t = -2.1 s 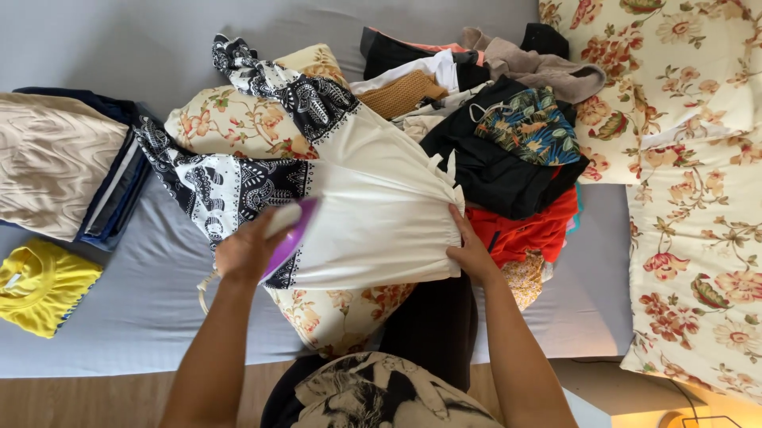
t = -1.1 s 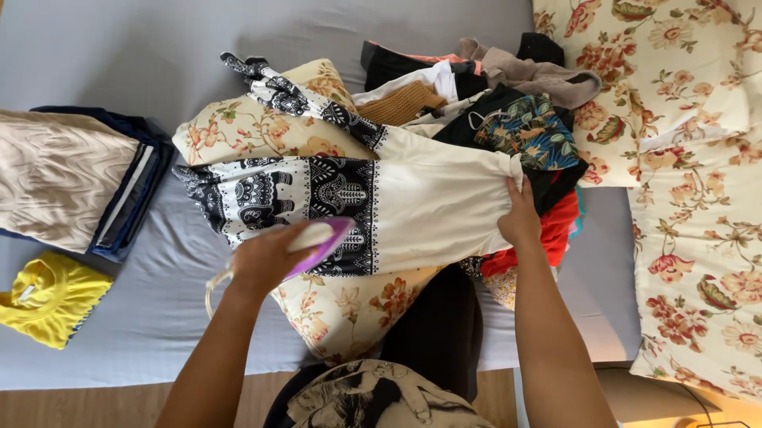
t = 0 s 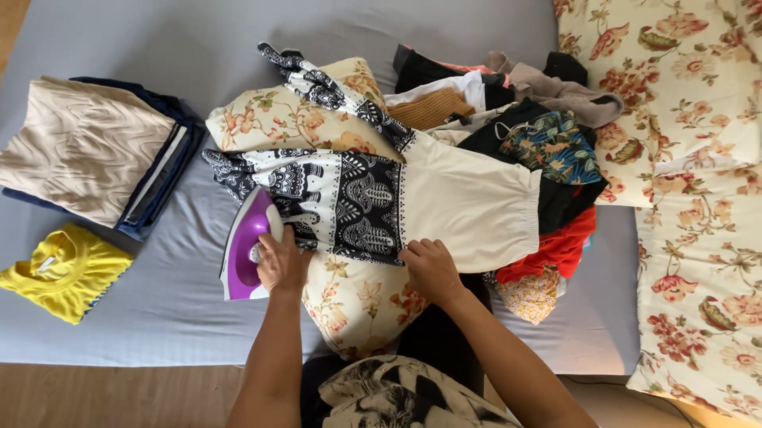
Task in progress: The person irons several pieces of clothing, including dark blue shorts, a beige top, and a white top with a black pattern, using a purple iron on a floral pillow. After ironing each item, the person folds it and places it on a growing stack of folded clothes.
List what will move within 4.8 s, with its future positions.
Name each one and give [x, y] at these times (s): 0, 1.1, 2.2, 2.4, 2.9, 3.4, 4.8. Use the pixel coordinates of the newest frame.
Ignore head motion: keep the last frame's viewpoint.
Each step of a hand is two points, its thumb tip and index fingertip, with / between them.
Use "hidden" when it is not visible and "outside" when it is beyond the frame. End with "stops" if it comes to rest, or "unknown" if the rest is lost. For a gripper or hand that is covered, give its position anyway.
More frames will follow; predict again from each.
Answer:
purple and white iron: [250, 246] [181, 284] [204, 284] stops
white pants with black elephant pattern: [393, 200] [402, 189] [415, 187] [416, 186] [422, 193] [422, 194] [424, 187]
left hand: [307, 250]/[288, 238] [214, 268]/[197, 256] [327, 198]/[305, 186] [271, 167]/[271, 164] [255, 269]/[263, 261] [276, 241]/[273, 241] [186, 168]/[190, 161]
right hand: [408, 258]/[401, 258] [422, 228]/[421, 221] [443, 237]/[449, 228] [464, 229]/[465, 215] [483, 228]/[484, 217] [480, 231]/[483, 221] [477, 205]/[468, 197]

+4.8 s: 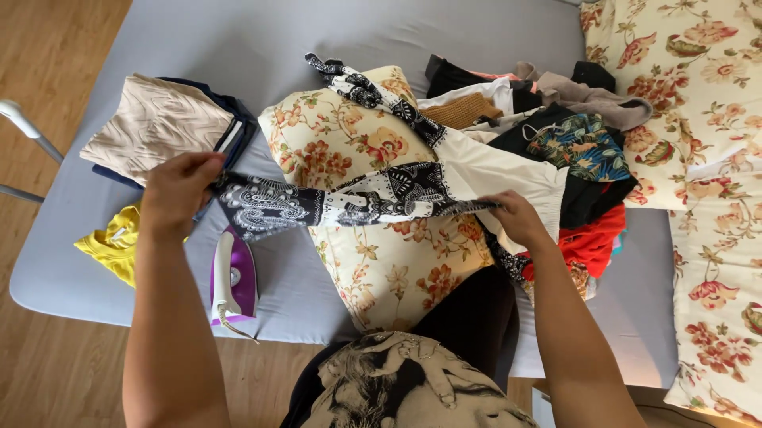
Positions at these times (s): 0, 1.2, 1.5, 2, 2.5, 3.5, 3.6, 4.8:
purple and white iron: [233, 278] [233, 278] [233, 278] [233, 278] [233, 278] [230, 278] [226, 282] [343, 231]
white pants with black elephant pattern: [435, 184] [414, 201] [414, 209] [415, 221] [412, 211] stops
left hand: [217, 162]/[221, 157] [234, 284]/[232, 282] [281, 223]/[282, 223] [301, 194]/[302, 196] [280, 191]/[278, 190] [230, 288]/[202, 267] [227, 288]/[196, 268] [340, 229]/[331, 212]
right hand: [490, 209]/[481, 201] [470, 252]/[441, 250] [427, 264]/[411, 257] [401, 184]/[394, 181] [395, 167]/[396, 169] [352, 260]/[346, 231] [360, 274]/[350, 252] [397, 312]/[392, 280]

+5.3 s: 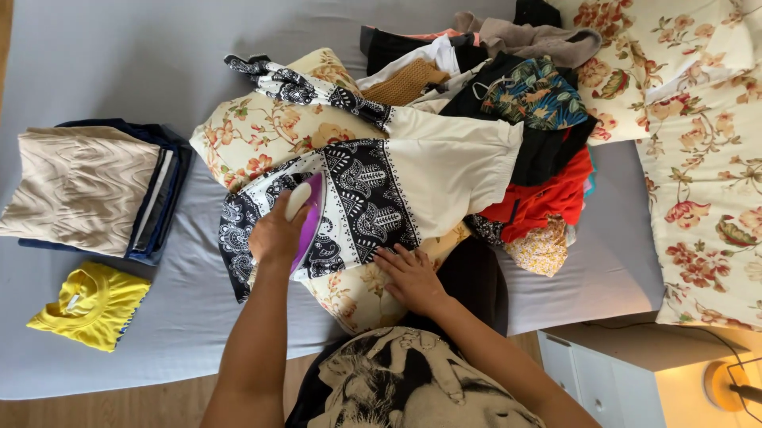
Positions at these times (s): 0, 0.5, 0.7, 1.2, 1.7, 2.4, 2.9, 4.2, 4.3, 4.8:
purple and white iron: [302, 216] [301, 219] [321, 240] [250, 281] [249, 272] [268, 261] [287, 256] [309, 254] [305, 254] [232, 222]
white pants with black elephant pattern: [379, 184] [379, 184] [379, 184] [389, 181] [373, 173] [406, 153] [420, 148] [417, 151] [414, 150] [413, 162]
left hand: [307, 208]/[289, 193] [306, 206]/[286, 194] [328, 236]/[317, 216] [247, 263]/[222, 266] [245, 256]/[218, 260] [262, 245]/[236, 246] [298, 248]/[272, 233] [334, 280]/[328, 252] [331, 281]/[326, 252] [254, 230]/[227, 213]
right hand: [387, 287]/[373, 256] [387, 286]/[373, 255] [388, 287]/[374, 258] [398, 232]/[395, 243] [386, 200]/[380, 206] [489, 134]/[456, 133] [437, 184]/[443, 171] [297, 157]/[295, 155] [290, 159]/[286, 158] [346, 276]/[333, 245]

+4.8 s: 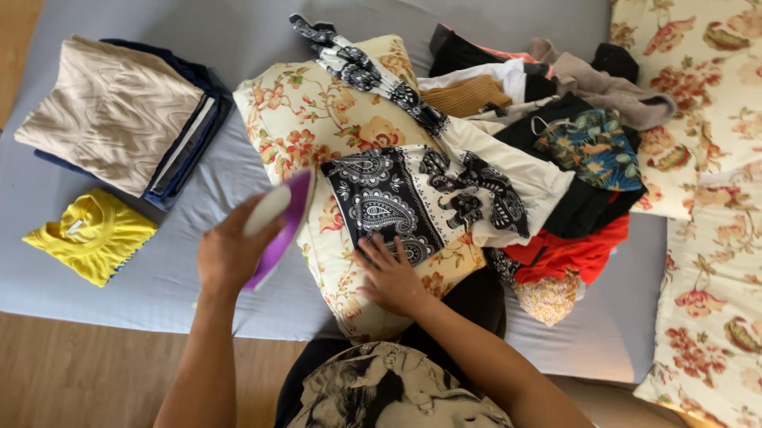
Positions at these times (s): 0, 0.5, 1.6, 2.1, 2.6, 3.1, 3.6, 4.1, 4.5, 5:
purple and white iron: [280, 226] [343, 202] [349, 230] [320, 253] [279, 279] [293, 278] stops
white pants with black elephant pattern: [452, 184] [452, 184] [452, 184] [452, 184] [452, 184] [451, 191] [438, 200] [429, 202] [478, 216] [587, 261]
left hand: [287, 226]/[263, 199] [344, 194]/[330, 170] [346, 212]/[334, 195] [321, 238]/[301, 217] [274, 259]/[251, 252] [321, 204]/[323, 193] [437, 220]/[461, 226] [444, 276]/[446, 247] [497, 262]/[524, 237] [673, 370]/[655, 343]
right hand: [359, 287]/[353, 253] [381, 284]/[380, 282] [388, 276]/[391, 274] [391, 276]/[391, 275] [433, 259]/[429, 245] [529, 216]/[549, 220] [468, 304]/[441, 298] [505, 289]/[507, 272] [584, 332]/[600, 317] outside

